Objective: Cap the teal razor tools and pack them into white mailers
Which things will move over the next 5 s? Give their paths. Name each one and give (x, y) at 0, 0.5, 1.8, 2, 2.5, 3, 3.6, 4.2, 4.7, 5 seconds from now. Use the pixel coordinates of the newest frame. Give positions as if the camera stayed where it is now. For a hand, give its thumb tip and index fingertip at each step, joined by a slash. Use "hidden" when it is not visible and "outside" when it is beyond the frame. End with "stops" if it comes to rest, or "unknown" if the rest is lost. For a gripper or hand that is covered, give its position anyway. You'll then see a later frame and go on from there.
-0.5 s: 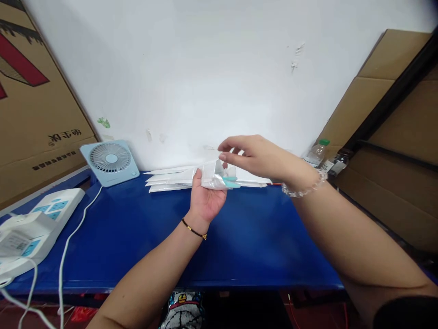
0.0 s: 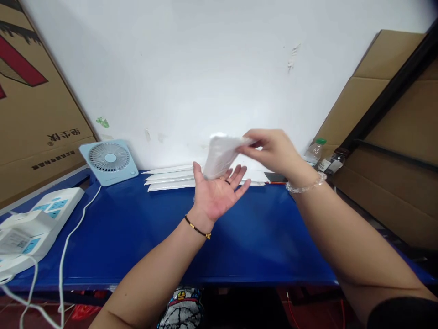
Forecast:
white bubble mailer: (224, 154) (240, 164) (242, 172) stops
white bubble mailer: (171, 170) (171, 170) (220, 193) (212, 190) (213, 171) (201, 179) (172, 178) (191, 181) (168, 182) (157, 200)
left hand: (200, 163)/(229, 163) (194, 174)/(192, 168) (222, 213)/(222, 181) (220, 196)/(226, 178) (224, 177)/(228, 176) (204, 189)/(216, 175) (177, 184)/(189, 176) (192, 187)/(207, 176) (167, 190)/(183, 176) (158, 214)/(171, 183)
right hand: (240, 152)/(238, 151) (261, 163)/(264, 160) (246, 183)/(242, 184) (244, 188)/(241, 185) (241, 190)/(233, 191) (242, 186)/(246, 196) (247, 190)/(253, 200) (244, 196)/(244, 200) (240, 199)/(237, 198) (252, 193)/(247, 193)

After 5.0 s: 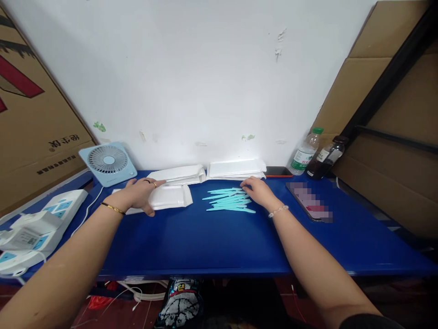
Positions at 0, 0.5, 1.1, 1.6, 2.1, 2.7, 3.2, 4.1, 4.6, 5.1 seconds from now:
teal razor: hidden hidden hidden (226, 204) (230, 196) (229, 196) (231, 195) (231, 195) hidden hidden
teal razor: hidden hidden hidden hidden hidden hidden hidden hidden (231, 210) (232, 199)
left hand: (153, 211)/(165, 182) (219, 193)/(218, 193) (217, 194)/(216, 196) (222, 204)/(219, 204) (223, 203)/(222, 199) (222, 202)/(219, 197) (224, 203)/(220, 204) (223, 199)/(221, 205) (227, 208)/(224, 205) (225, 201)/(222, 202)
right hand: (246, 188)/(241, 188) (237, 194)/(237, 195) (242, 193)/(243, 194) (233, 204)/(238, 204) (244, 203)/(247, 200) (247, 199)/(249, 198) (244, 206)/(246, 204) (248, 203)/(251, 202) (246, 214)/(248, 212) (248, 202)/(248, 201)

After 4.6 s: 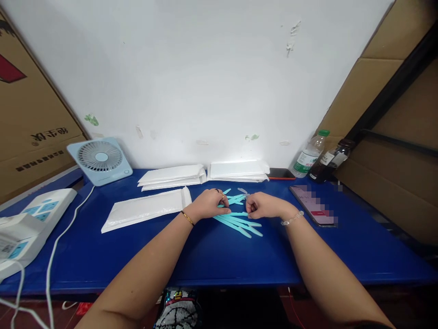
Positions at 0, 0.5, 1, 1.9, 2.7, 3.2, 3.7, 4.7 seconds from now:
teal razor: (235, 214) (236, 202) (237, 202) hidden hidden hidden hidden hidden
teal razor: (240, 221) (240, 221) (240, 221) (233, 196) hidden hidden hidden hidden
teal razor: (242, 226) (242, 226) (242, 226) (242, 226) (236, 202) (233, 201) hidden hidden
teal razor: (231, 225) (231, 225) (231, 225) (231, 225) (231, 225) (231, 225) (234, 205) (227, 190)
clear razor cap: hidden hidden hidden hidden hidden hidden (246, 205) (244, 184)
left hand: (230, 212)/(227, 209) (228, 204)/(225, 205) (232, 216)/(230, 210) (224, 198)/(221, 198) (230, 204)/(226, 205) (229, 209)/(227, 201) (229, 207)/(226, 207) (220, 192)/(219, 194)
right hand: (251, 219)/(252, 217) (252, 206)/(253, 205) (255, 215)/(256, 210) (255, 194)/(255, 195) (251, 205)/(250, 207) (256, 191)/(253, 192) (244, 207)/(246, 209) (245, 188)/(244, 183)

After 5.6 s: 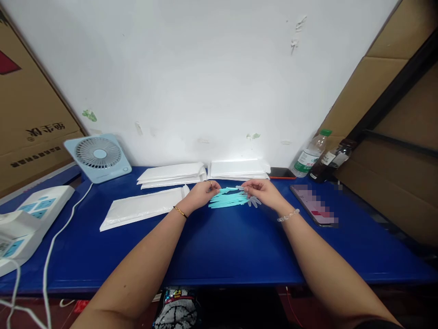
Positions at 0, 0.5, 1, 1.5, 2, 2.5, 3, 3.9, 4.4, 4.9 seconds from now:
teal razor: (229, 189) (236, 210) (232, 218) stops
teal razor: hidden hidden hidden (226, 192) (229, 191) (234, 208) (232, 214) stops
teal razor: hidden hidden hidden hidden hidden hidden (234, 197) (234, 200) (231, 208) (231, 208)
clear razor cap: (241, 188) (249, 210) (251, 222) stops
left hand: (220, 191)/(219, 193) (232, 211)/(232, 212) (216, 192)/(214, 193) (214, 192)/(214, 196) (219, 190)/(218, 193) (230, 206)/(228, 211) (226, 204)/(223, 204) (221, 200)/(220, 203) (226, 203)/(224, 200) (221, 197)/(220, 199)
right hand: (244, 189)/(242, 188) (252, 187)/(249, 186) (249, 187)/(249, 187) (250, 182)/(252, 186) (242, 190)/(241, 191) (252, 192)/(250, 193) (260, 201)/(258, 201) (254, 203)/(250, 204) (257, 201)/(257, 203) (254, 201)/(256, 201)

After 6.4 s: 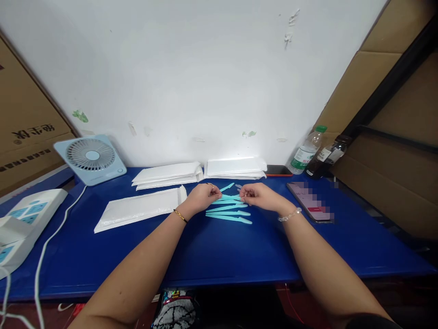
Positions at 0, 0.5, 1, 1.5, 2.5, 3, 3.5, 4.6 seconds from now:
teal razor: (229, 197) (229, 206) (228, 209) (228, 209) hidden hidden hidden hidden
right hand: (243, 200)/(243, 201) (248, 201)/(244, 201) (247, 184)/(246, 183) (242, 188)/(244, 188) (249, 194)/(248, 195) (246, 194)/(246, 195) (244, 201)/(242, 203) (247, 189)/(247, 190)

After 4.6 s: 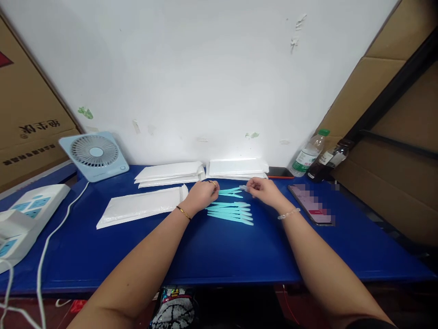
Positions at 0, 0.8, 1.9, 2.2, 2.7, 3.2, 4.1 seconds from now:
left hand: (215, 192)/(216, 195) (218, 193)/(219, 196) (223, 199)/(220, 198) (220, 194)/(219, 197) (219, 194)/(218, 198) (216, 194)/(216, 198) (220, 192)/(221, 190)
right hand: (249, 190)/(249, 190) (242, 192)/(240, 191) (248, 190)/(248, 192) (249, 190)/(248, 191) (247, 187)/(245, 188) (246, 189)/(247, 188) (251, 188)/(248, 184)

